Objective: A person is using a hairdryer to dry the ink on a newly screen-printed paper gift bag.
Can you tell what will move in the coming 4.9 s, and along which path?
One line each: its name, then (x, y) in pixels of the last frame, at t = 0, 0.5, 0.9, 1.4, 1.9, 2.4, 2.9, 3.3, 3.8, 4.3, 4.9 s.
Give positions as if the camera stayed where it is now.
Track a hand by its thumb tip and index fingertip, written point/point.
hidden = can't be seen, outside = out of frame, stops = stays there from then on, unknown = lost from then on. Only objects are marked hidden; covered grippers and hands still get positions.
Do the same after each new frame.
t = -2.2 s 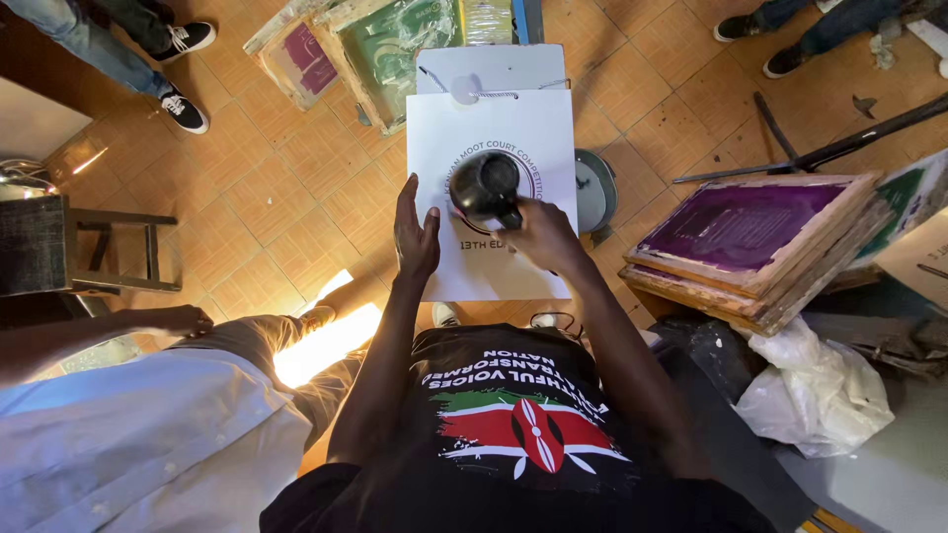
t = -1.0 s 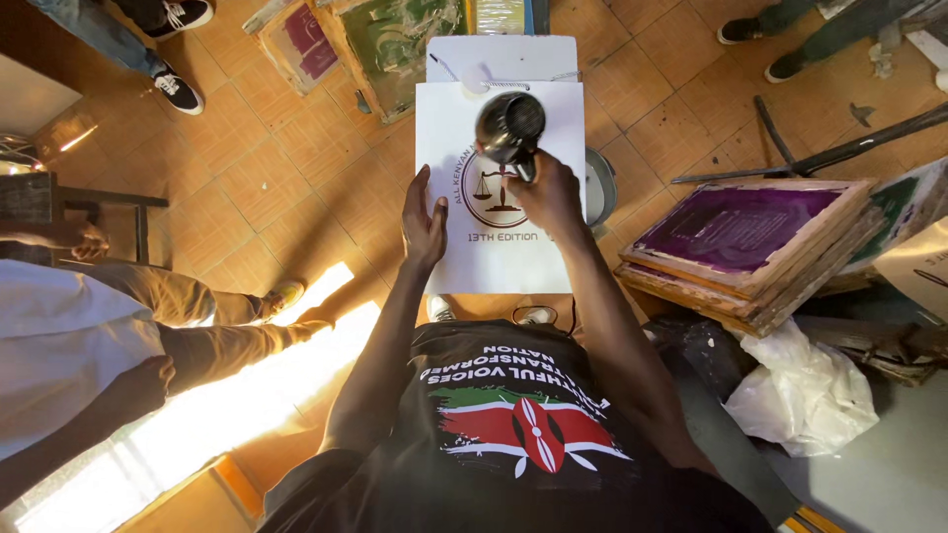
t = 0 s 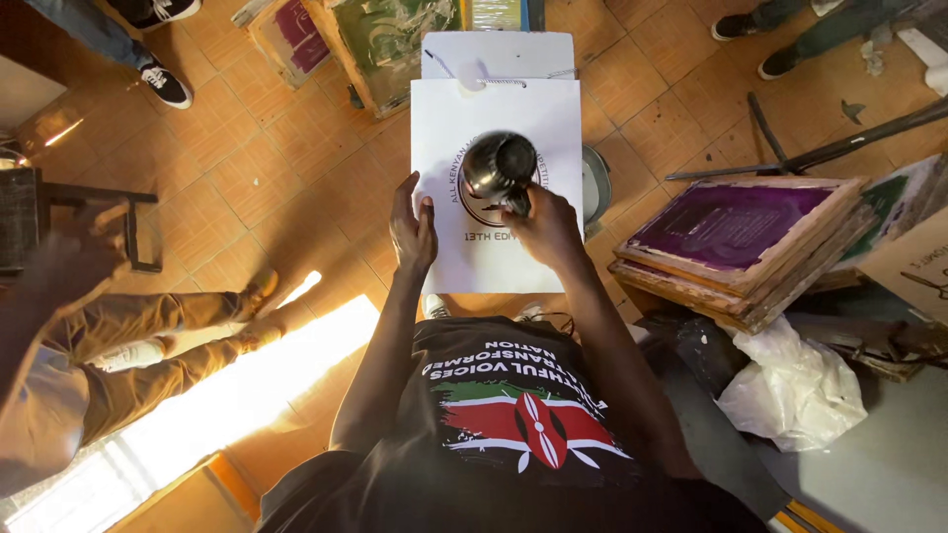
black hairdryer: (498, 169) (533, 142) (563, 177) (540, 143) (517, 140) (545, 194) (476, 137) (537, 149) (530, 170) (639, 182) (726, 191)
left hand: (427, 198)/(418, 176) (423, 199)/(418, 180) (424, 201)/(420, 183) (430, 202)/(426, 184) (431, 199)/(427, 182) (425, 200)/(423, 183) (423, 203)/(418, 185) (428, 196)/(421, 177) (426, 196)/(417, 173) (494, 179)/(491, 172) (523, 198)/(514, 204)
right hand: (494, 217)/(508, 212) (526, 197)/(535, 193) (562, 234)/(570, 233) (545, 193)/(556, 184) (515, 186)/(534, 184) (556, 240)/(570, 244) (484, 184)/(499, 179) (533, 201)/(549, 194) (505, 218)/(515, 212) (594, 217)/(599, 215) (674, 216)/(684, 224)

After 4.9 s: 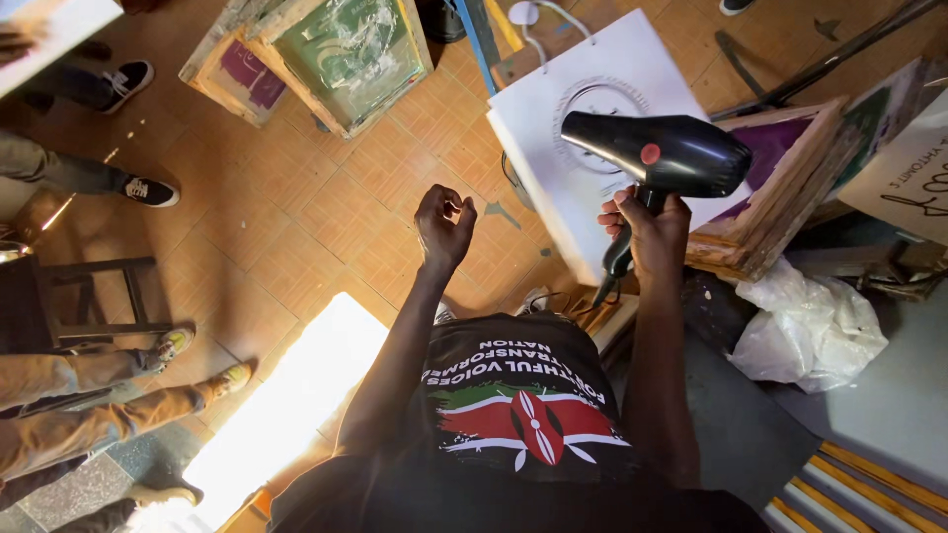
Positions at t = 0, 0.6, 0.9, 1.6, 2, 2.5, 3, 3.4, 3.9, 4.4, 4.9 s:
black hairdryer: (664, 154) (479, 130) (409, 141) (435, 211) (486, 141) (402, 132) (400, 163) (419, 140) (445, 177) (426, 166) (407, 210)
left hand: (468, 200)/(460, 209) (401, 217)/(397, 216) (376, 221)/(375, 220) (348, 231)/(355, 224) (362, 222)/(373, 217) (365, 223)/(360, 206) (359, 225)/(354, 206) (357, 225)/(356, 206) (350, 227)/(351, 207) (354, 225)/(353, 206) (345, 229)/(341, 213)
right hand: (618, 190)/(630, 195) (471, 183)/(484, 174) (415, 187)/(430, 179) (454, 258)/(467, 249) (484, 192)/(509, 183) (411, 188)/(422, 175) (419, 210)/(433, 201) (437, 189)/(448, 180) (465, 222)/(473, 209) (436, 211)/(451, 202) (428, 256)/(438, 242)

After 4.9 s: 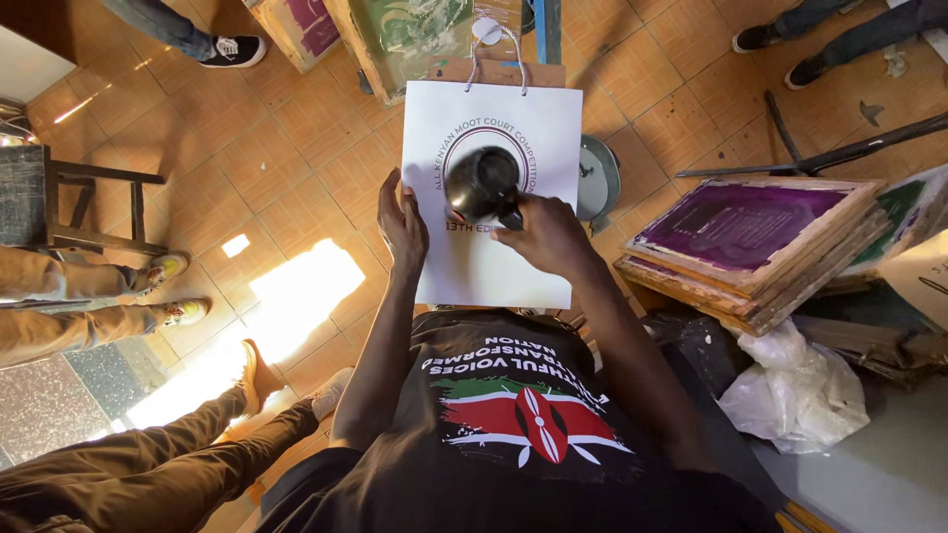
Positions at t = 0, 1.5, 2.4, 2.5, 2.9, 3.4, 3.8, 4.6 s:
black hairdryer: (483, 184) (545, 176) (515, 122) (535, 114) (554, 165) (587, 163) (663, 171) (651, 165)
left hand: (405, 189)/(401, 173) (436, 184)/(418, 165) (461, 198)/(439, 172) (465, 196)/(445, 169) (442, 181)/(427, 159) (450, 176)/(439, 154) (496, 182)/(490, 163) (486, 211)/(483, 197)
right hand: (494, 233)/(505, 222) (544, 226)/(557, 220) (510, 173)/(527, 167) (526, 165)/(546, 159) (543, 218)/(553, 207) (555, 203)/(563, 206) (620, 201)/(625, 207) (612, 208)/(626, 213)

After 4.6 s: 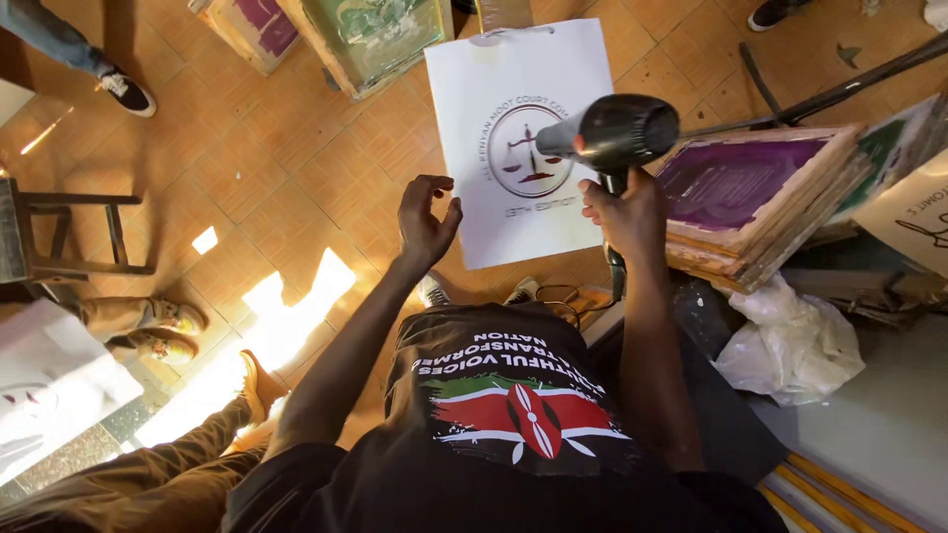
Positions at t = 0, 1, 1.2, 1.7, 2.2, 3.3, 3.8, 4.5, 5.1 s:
black hairdryer: (618, 133) (498, 116) (516, 103) (486, 161) (509, 181) (530, 96) (544, 157) (456, 116) (507, 103)
left hand: (456, 198)/(451, 184) (430, 181)/(420, 162) (422, 184)/(411, 164) (410, 189)/(399, 169) (406, 188)/(395, 168) (424, 189)/(416, 166) stops
right hand: (583, 182)/(597, 186) (490, 161)/(508, 159) (502, 154)/(519, 148) (493, 203)/(502, 197) (511, 229)/(529, 223) (515, 144)/(536, 134) (539, 207)/(555, 196) (457, 166)/(471, 157) (497, 155)/(516, 145)

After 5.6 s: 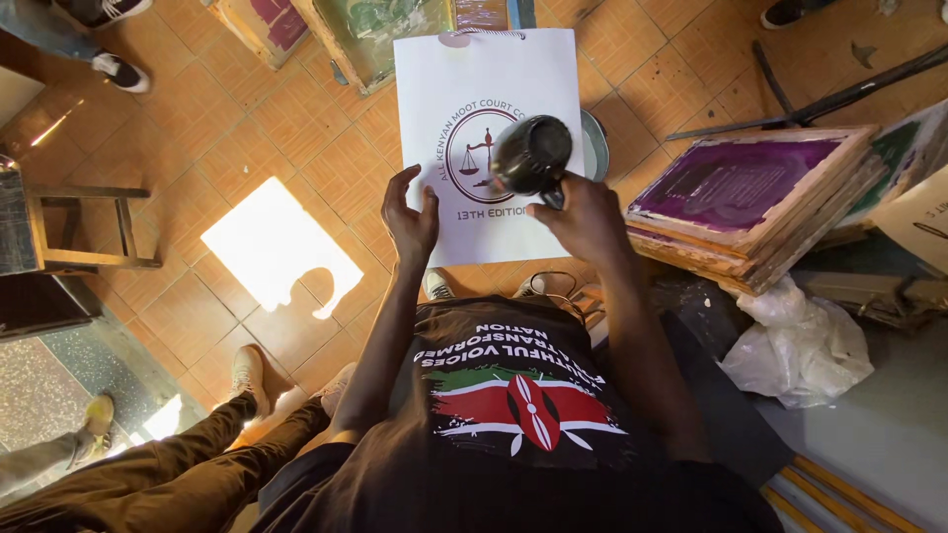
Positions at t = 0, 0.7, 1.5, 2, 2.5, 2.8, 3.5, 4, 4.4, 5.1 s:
black hairdryer: (530, 155) (563, 108) (551, 139) (512, 154) (472, 136) (417, 129) (629, 123) (749, 156) (671, 140) (485, 87)
left hand: (428, 191)/(419, 169) (430, 192)/(421, 172) (429, 194)/(419, 173) (420, 194)/(411, 177) (412, 196)/(407, 187) (385, 197)/(380, 191) (498, 152)/(493, 127) (623, 151)/(615, 113) (563, 156)/(551, 118) (426, 170)/(418, 155)
right hand: (533, 205)/(543, 198) (547, 163)/(569, 154) (547, 190)/(565, 175) (492, 202)/(497, 200) (457, 186)/(470, 182) (416, 179)/(432, 176) (589, 165)/(598, 166) (700, 187)/(704, 192) (633, 186)/(647, 183) (479, 141)/(498, 123)

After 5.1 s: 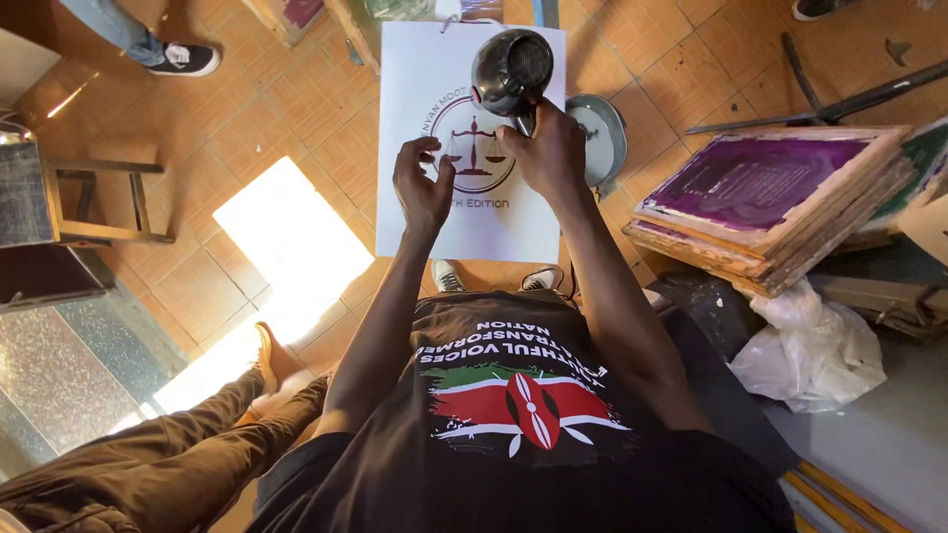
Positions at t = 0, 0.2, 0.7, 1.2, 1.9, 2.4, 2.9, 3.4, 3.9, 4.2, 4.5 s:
black hairdryer: (511, 73) (476, 76) (462, 139) (564, 141) (478, 123) (530, 158) (489, 132) (529, 117) (489, 127) (545, 138) (507, 153)
left hand: (445, 157)/(438, 141) (422, 166)/(421, 162) (406, 176)/(404, 165) (457, 169)/(451, 143) (451, 189)/(385, 142) (457, 199)/(395, 151) (450, 187)/(429, 171) (530, 192)/(533, 157) (512, 202)/(509, 156) (548, 226)/(546, 169) (525, 244)/(518, 181)
right hand: (501, 130)/(522, 111) (474, 129)/(490, 118) (470, 192)/(483, 176) (556, 188)/(572, 181) (484, 176)/(499, 163) (532, 205)/(549, 194) (488, 180)/(508, 172) (518, 162)/(535, 160) (500, 176)/(513, 163) (544, 190)/(555, 183) (506, 202)/(522, 194)

